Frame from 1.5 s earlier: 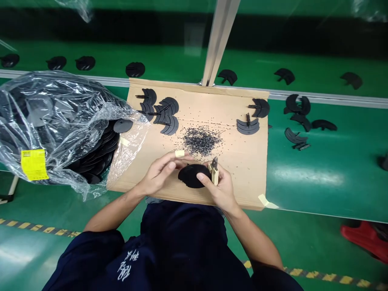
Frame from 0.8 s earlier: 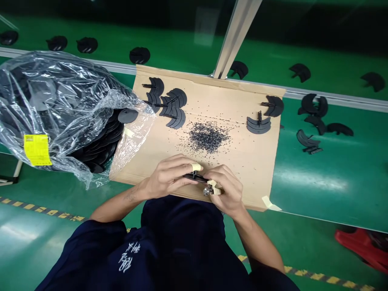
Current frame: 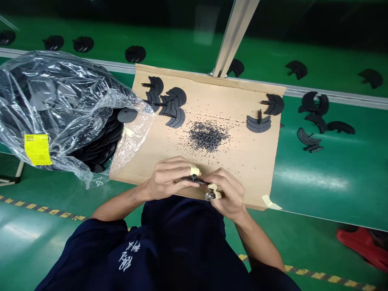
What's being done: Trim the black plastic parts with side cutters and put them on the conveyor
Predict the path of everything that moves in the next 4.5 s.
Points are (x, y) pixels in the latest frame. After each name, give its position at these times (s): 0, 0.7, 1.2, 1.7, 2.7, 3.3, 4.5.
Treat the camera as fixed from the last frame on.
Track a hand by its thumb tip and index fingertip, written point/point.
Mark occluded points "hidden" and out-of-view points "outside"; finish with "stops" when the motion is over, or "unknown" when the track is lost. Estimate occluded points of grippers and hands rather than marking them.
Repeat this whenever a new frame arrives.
side cutters with cream handles: (213, 192) (216, 175) (214, 175) (217, 163) (229, 164) (219, 157) (240, 144)
black plastic disc and crescent assembly: (195, 180) (191, 175) (191, 177) (195, 167) (200, 153) (198, 160) (207, 146)
left hand: (200, 184)/(202, 176) (197, 179)/(202, 169) (199, 180)/(204, 170) (204, 169)/(208, 159) (193, 147)/(205, 146) (199, 154)/(209, 150) (191, 138)/(209, 138)
right hand: (207, 181)/(201, 180) (214, 174)/(208, 165) (214, 170)/(208, 167) (225, 156)/(218, 154) (222, 156)/(215, 152) (219, 153)/(213, 147) (221, 142)/(225, 146)

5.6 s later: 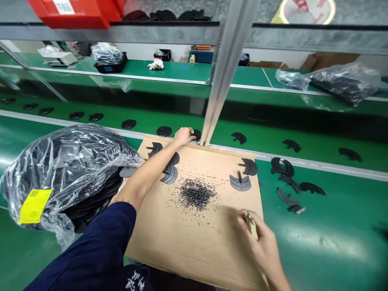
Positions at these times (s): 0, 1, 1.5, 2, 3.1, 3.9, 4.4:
side cutters with cream handles: (252, 225) (202, 220) (201, 223) (202, 224) (203, 235) (201, 247) (199, 254)
black plastic crescent with stem: (195, 135) (179, 223) (180, 236) (183, 231) (182, 229) (178, 235) (178, 239)
black plastic disc: (127, 171) (125, 168) (161, 230) (173, 228) (172, 227) (170, 234) (170, 237)
left hand: (189, 134)/(191, 133) (124, 165)/(126, 165) (155, 218)/(165, 220) (175, 224)/(175, 218) (180, 222)/(181, 214) (181, 239)/(188, 225) (181, 238)/(186, 227)
right hand: (238, 217)/(236, 216) (184, 219)/(191, 216) (183, 225)/(188, 221) (184, 223)/(188, 218) (185, 227)/(188, 224) (191, 238)/(184, 234) (193, 240)/(184, 237)

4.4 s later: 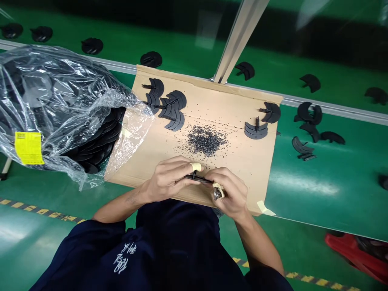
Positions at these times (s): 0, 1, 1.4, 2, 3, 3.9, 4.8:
side cutters with cream handles: (218, 192) (214, 173) (215, 171) (213, 166) (235, 158) (218, 159) (219, 152)
black plastic crescent with stem: (199, 179) (194, 172) (196, 170) (197, 163) (217, 152) (210, 158) (215, 155)
black plastic disc: (192, 177) (189, 172) (191, 169) (192, 163) (210, 151) (205, 156) (210, 155)
left hand: (201, 178)/(207, 170) (199, 179)/(199, 167) (199, 174)/(199, 166) (200, 172)/(200, 161) (207, 149)/(210, 143) (196, 156)/(206, 151) (201, 158)/(212, 152)
right hand: (210, 181)/(203, 178) (212, 171)/(205, 162) (212, 171)/(207, 161) (224, 160)/(216, 163) (222, 153)/(220, 151) (221, 155)/(214, 150) (232, 149)/(223, 147)

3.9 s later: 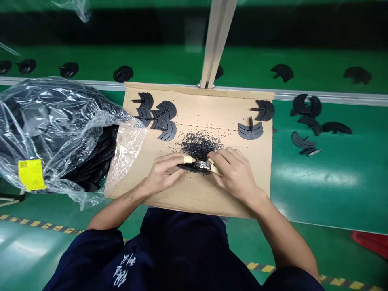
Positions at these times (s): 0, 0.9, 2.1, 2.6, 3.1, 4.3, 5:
side cutters with cream handles: (210, 166) (212, 158) (222, 161) (269, 176) (259, 175) (246, 181) (230, 175)
black plastic crescent with stem: (196, 168) (202, 165) (196, 159) (167, 66) (141, 68) stops
black plastic disc: (191, 167) (197, 165) (191, 160) (165, 65) (139, 68) stops
black plastic crescent with stem: (219, 71) (219, 71) (219, 71) (219, 71) (198, 47) (228, 169) (209, 174)
left hand: (187, 166)/(195, 159) (193, 167)/(202, 160) (201, 149)/(204, 150) (163, 67)/(168, 68) (202, 60)/(201, 49) (114, 77)/(108, 70) (104, 150)/(107, 154)
right hand: (213, 161)/(206, 157) (224, 154)/(216, 152) (222, 154)/(211, 152) (263, 169)/(256, 163) (253, 169)/(245, 163) (232, 173)/(232, 169) (209, 170)/(214, 169)

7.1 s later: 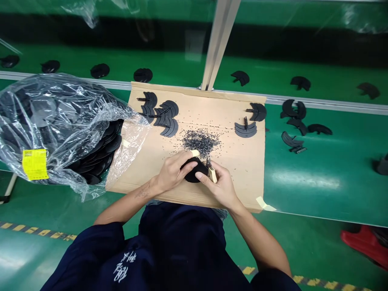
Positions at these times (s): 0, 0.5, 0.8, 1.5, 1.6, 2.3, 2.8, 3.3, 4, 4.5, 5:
side cutters with cream handles: (212, 171) (214, 176) (216, 183) (216, 183) (218, 180) (208, 165) (211, 155) (222, 148) (226, 162) (212, 156) (209, 157)
black plastic crescent with stem: (198, 171) (197, 171) (200, 177) (199, 178) (197, 176) (190, 170) (189, 163) (198, 149) (196, 163) stops
black plastic disc: (191, 169) (189, 171) (191, 176) (188, 177) (188, 174) (184, 171) (185, 162) (193, 149) (190, 161) stops
left hand: (195, 162)/(198, 155) (198, 175)/(197, 161) (196, 179)/(202, 164) (197, 179)/(201, 167) (196, 178)/(200, 167) (199, 174)/(196, 161) (199, 161)/(198, 152) (207, 147)/(206, 142) (186, 156)/(198, 151) (194, 157)/(201, 150) (195, 157)/(203, 149)
right hand: (195, 170)/(198, 168) (199, 171)/(198, 170) (202, 176)/(198, 173) (202, 177)/(200, 173) (202, 176)/(202, 168) (208, 159)/(201, 156) (219, 149)/(212, 152) (225, 149)/(220, 146) (218, 160)/(208, 157) (214, 152)/(207, 148) (219, 148)/(212, 153)

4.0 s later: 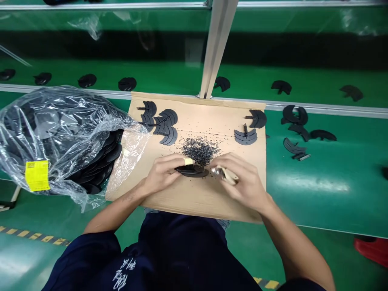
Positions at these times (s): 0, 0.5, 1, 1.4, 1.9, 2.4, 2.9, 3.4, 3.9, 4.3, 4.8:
side cutters with cream handles: (223, 174) (209, 166) (207, 166) (211, 160) (226, 162) (214, 176) (223, 159) (243, 156) (246, 155) (236, 158) (213, 168)
black plastic crescent with stem: (195, 171) (196, 171) (196, 171) (197, 165) (199, 162) (197, 168) (194, 138) (169, 86) (162, 81) stops
black plastic disc: (189, 170) (191, 170) (191, 170) (192, 165) (193, 162) (191, 167) (188, 139) (167, 86) (161, 81) stops
black plastic crescent with stem: (222, 83) (222, 83) (222, 83) (222, 83) (222, 83) (222, 83) (222, 83) (222, 83) (219, 48) (181, 160) (182, 184)
left hand: (183, 166)/(195, 162) (191, 167)/(198, 160) (193, 167)/(199, 160) (194, 166)/(200, 155) (193, 160)/(201, 152) (192, 166)/(199, 157) (188, 131)/(189, 132) (187, 73)/(185, 69) (207, 71)/(204, 65) (184, 143)/(189, 141) (140, 155)/(140, 158)
right hand: (215, 171)/(204, 168) (211, 162)/(204, 158) (216, 157)/(210, 162) (224, 154)/(216, 157) (221, 161)/(218, 155) (218, 164)/(206, 166) (228, 155)/(216, 150) (248, 153)/(238, 148) (251, 153)/(240, 147) (223, 156)/(217, 153) (193, 169)/(199, 164)

